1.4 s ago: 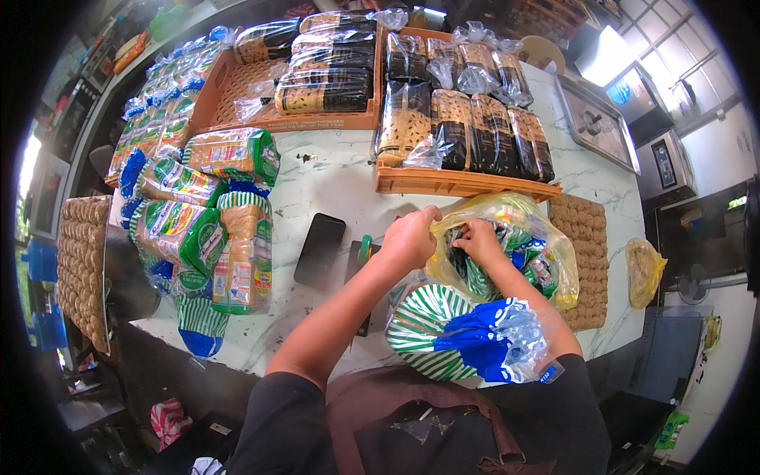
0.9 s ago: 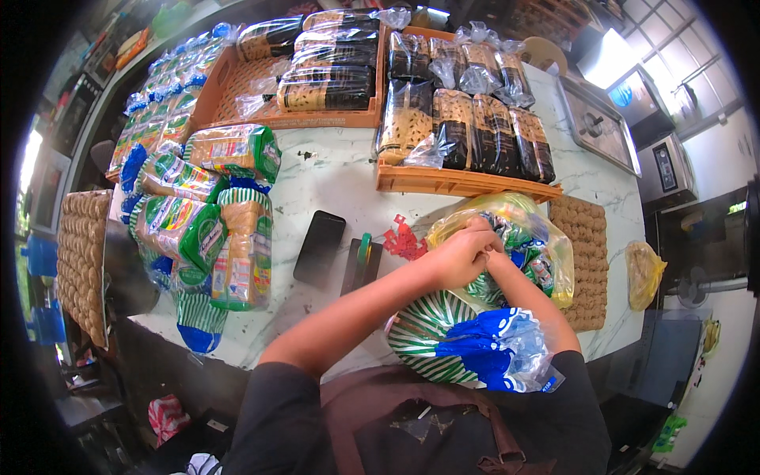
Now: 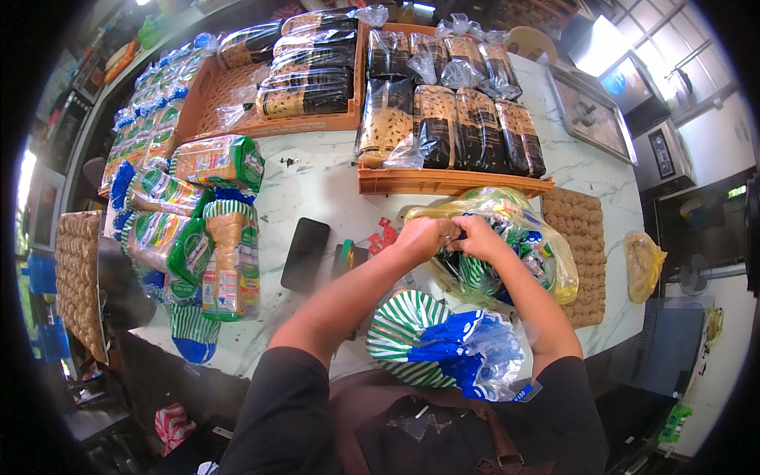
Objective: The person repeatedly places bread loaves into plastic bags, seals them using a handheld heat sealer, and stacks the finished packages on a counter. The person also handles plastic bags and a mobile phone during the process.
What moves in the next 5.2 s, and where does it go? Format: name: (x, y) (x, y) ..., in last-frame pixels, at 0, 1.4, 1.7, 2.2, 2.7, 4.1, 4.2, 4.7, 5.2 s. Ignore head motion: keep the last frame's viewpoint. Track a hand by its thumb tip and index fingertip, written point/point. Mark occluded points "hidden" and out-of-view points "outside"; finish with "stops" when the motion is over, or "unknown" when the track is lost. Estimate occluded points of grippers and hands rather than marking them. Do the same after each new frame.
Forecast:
black and clear plastic bread bag: (452, 243) (467, 409) (459, 450) outside (437, 454) (427, 451) (427, 463) (431, 462) (428, 468)
yellow plastic bag of wrappers: (496, 247) (507, 264) stops
green and black bag sealer: (347, 261) (347, 261) (349, 252) (354, 235) (359, 214) (370, 367) stops
left hand: (447, 237)/(451, 234) (354, 459)/(359, 437) (335, 343)/(328, 306) (354, 298)/(353, 259) (354, 251)/(365, 210) (435, 452)/(446, 453) (432, 454)/(447, 458) (427, 448)/(437, 449) (426, 455)/(444, 463)
right hand: (448, 249)/(449, 238) (594, 320)/(487, 313) (588, 430)/(579, 414) outside (464, 461)/(463, 448) (428, 437)/(443, 442) (430, 440)/(443, 444) (481, 440)/(449, 431) (472, 442)/(442, 433)

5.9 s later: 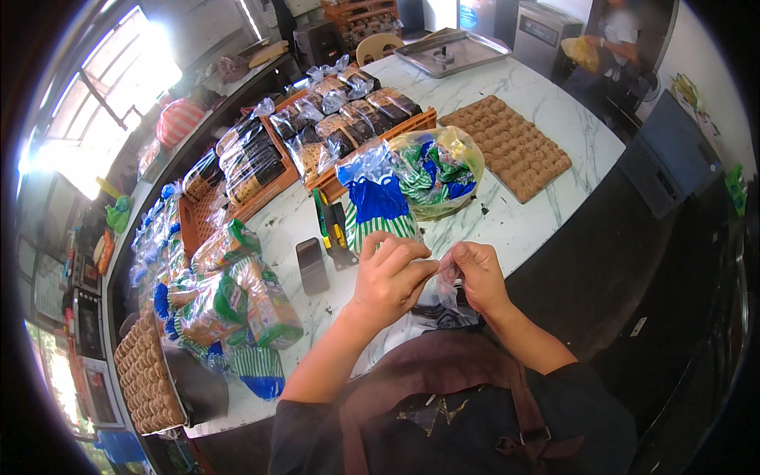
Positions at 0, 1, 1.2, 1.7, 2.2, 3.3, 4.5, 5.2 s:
black and clear plastic bread bag: (444, 303) (448, 304) (450, 302) (447, 305) (445, 300) (454, 285) (398, 274) (382, 273)
left hand: (433, 273)/(433, 268) (429, 277)/(432, 275) (425, 279)/(429, 272) (429, 275)/(434, 268) (434, 264)/(437, 259) (440, 265)/(438, 258) (360, 214)/(362, 203) (267, 222)/(318, 203)
right hand: (459, 245)/(439, 267) (469, 237)/(446, 262) (487, 224)/(462, 249) (472, 236)/(449, 261) (469, 240)/(446, 264) (495, 239)/(489, 198) (415, 271)/(381, 246) (405, 250)/(392, 249)

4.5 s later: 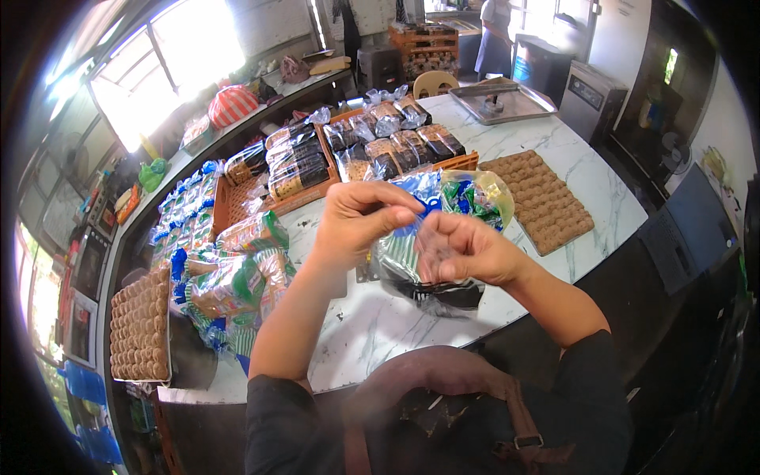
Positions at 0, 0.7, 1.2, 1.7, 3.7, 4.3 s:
black and clear plastic bread bag: (430, 275) (414, 275) (377, 265) (384, 259) (408, 265) (421, 339)
left hand: (412, 218)/(413, 211) (333, 205)/(378, 202) (313, 194)/(344, 187) (332, 217)/(355, 210) (337, 256)/(370, 241) (331, 315)/(358, 331)
right hand: (445, 276)/(419, 251) (436, 262)/(423, 260) (423, 255)/(396, 258) (442, 214)/(410, 213) (456, 264)/(429, 243) (507, 297)/(457, 314)

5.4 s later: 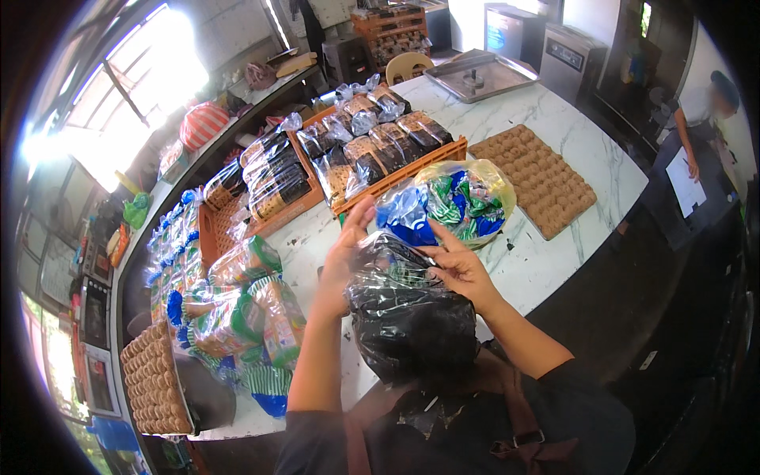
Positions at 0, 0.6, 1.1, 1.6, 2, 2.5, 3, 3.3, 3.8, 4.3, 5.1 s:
black and clear plastic bread bag: (410, 315) (417, 320) (407, 315) (401, 301) (407, 282) (419, 268) (433, 302) (435, 281) (410, 286) (436, 294) (445, 262)
green and blue striped bread wrapper: (404, 220) (404, 220) (404, 220) (404, 220) (404, 220) (397, 230) (394, 236) (395, 224) hidden hidden hidden
left hand: (386, 258)/(370, 249) (371, 286)/(371, 289) (375, 294)/(372, 272) (359, 266)/(359, 268) (368, 240)/(369, 245) (388, 248)/(399, 246) (400, 298)/(410, 300) (385, 304)/(399, 298) (385, 287)/(396, 280) (404, 293)/(413, 286) (398, 273)/(403, 269)
right hand: (429, 271)/(420, 269) (444, 290)/(442, 286) (426, 273)/(432, 266) (430, 257)/(435, 255) (433, 242)/(437, 241) (442, 240)/(436, 243) (459, 280)/(445, 280) (451, 282)/(441, 270) (451, 276)/(439, 274) (464, 275)/(450, 282) (453, 275)/(450, 264)

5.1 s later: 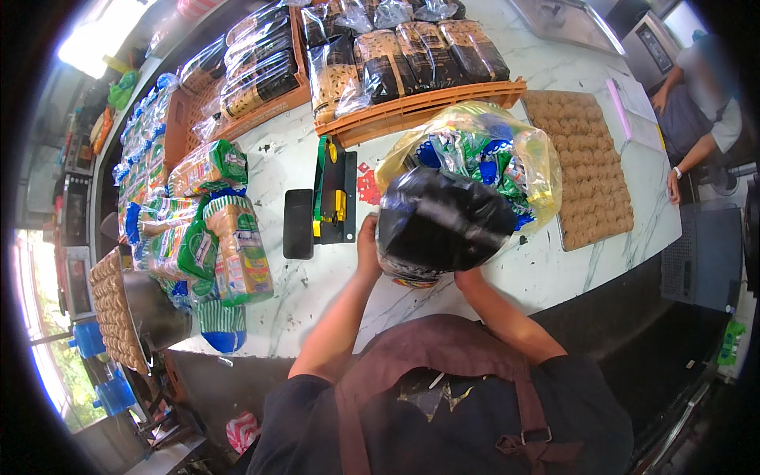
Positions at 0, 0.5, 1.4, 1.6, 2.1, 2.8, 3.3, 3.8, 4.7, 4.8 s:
black and clear plastic bread bag: (442, 226) (442, 224) (400, 237) (418, 241) (416, 258) (415, 260) (404, 321) (412, 324) (423, 320) (419, 316)
green and blue striped bread wrapper: hidden hidden hidden hidden hidden (417, 342) (393, 445) (386, 460) (430, 423) (436, 433)
left hand: (381, 224)/(388, 218) (391, 241)/(383, 234) (397, 301)/(403, 256) (409, 306)/(418, 264) (420, 283)/(431, 249) (397, 311)/(401, 276) (388, 269)/(386, 250) (391, 328)/(409, 327) (397, 341)/(413, 332) (388, 335)/(405, 325)
right hand: (446, 245)/(448, 227) (442, 260)/(448, 233) (425, 298)/(450, 236) (414, 292)/(412, 264) (411, 290)/(413, 259) (418, 326)/(425, 297) (435, 282)/(459, 262) (424, 307)/(405, 284) (422, 295)/(412, 272) (420, 298)/(420, 264)

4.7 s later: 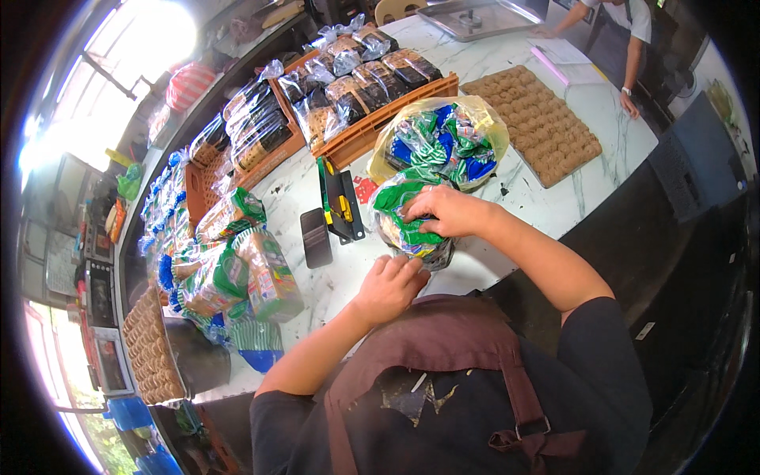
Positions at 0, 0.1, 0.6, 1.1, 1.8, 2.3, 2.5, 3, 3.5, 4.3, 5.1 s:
black and clear plastic bread bag: (430, 256) (425, 254) (422, 252) (423, 256) (378, 231) (386, 276) (392, 271) (394, 279) (397, 288) (367, 309) (369, 296)
green and blue striped bread wrapper: (412, 214) (415, 212) (419, 209) (411, 210) (402, 232) (413, 283) (421, 268) (411, 300) (404, 300) (374, 334) (334, 145)
sliced bread loaf: (417, 230) (418, 229) (422, 231) (416, 235) (401, 244) hidden hidden hidden hidden hidden (390, 291)
left hand: (414, 283)/(424, 267) (405, 282)/(416, 264) (395, 240)/(402, 227) (400, 263)/(400, 250) (285, 251)/(286, 245) (392, 294)/(405, 282) (395, 291)/(412, 272) (392, 327)/(406, 314) (375, 311)/(386, 303) (331, 360)/(349, 334) (377, 193)/(374, 157)
right hand: (422, 236)/(407, 220) (420, 237)/(411, 210) (414, 216)/(417, 203) (410, 245)/(406, 228) (501, 266)/(503, 252) (465, 305)/(465, 300) (478, 302)/(481, 298) (438, 313)/(431, 292) (424, 305)/(413, 286) (414, 325)/(344, 235) (375, 154)/(352, 95)

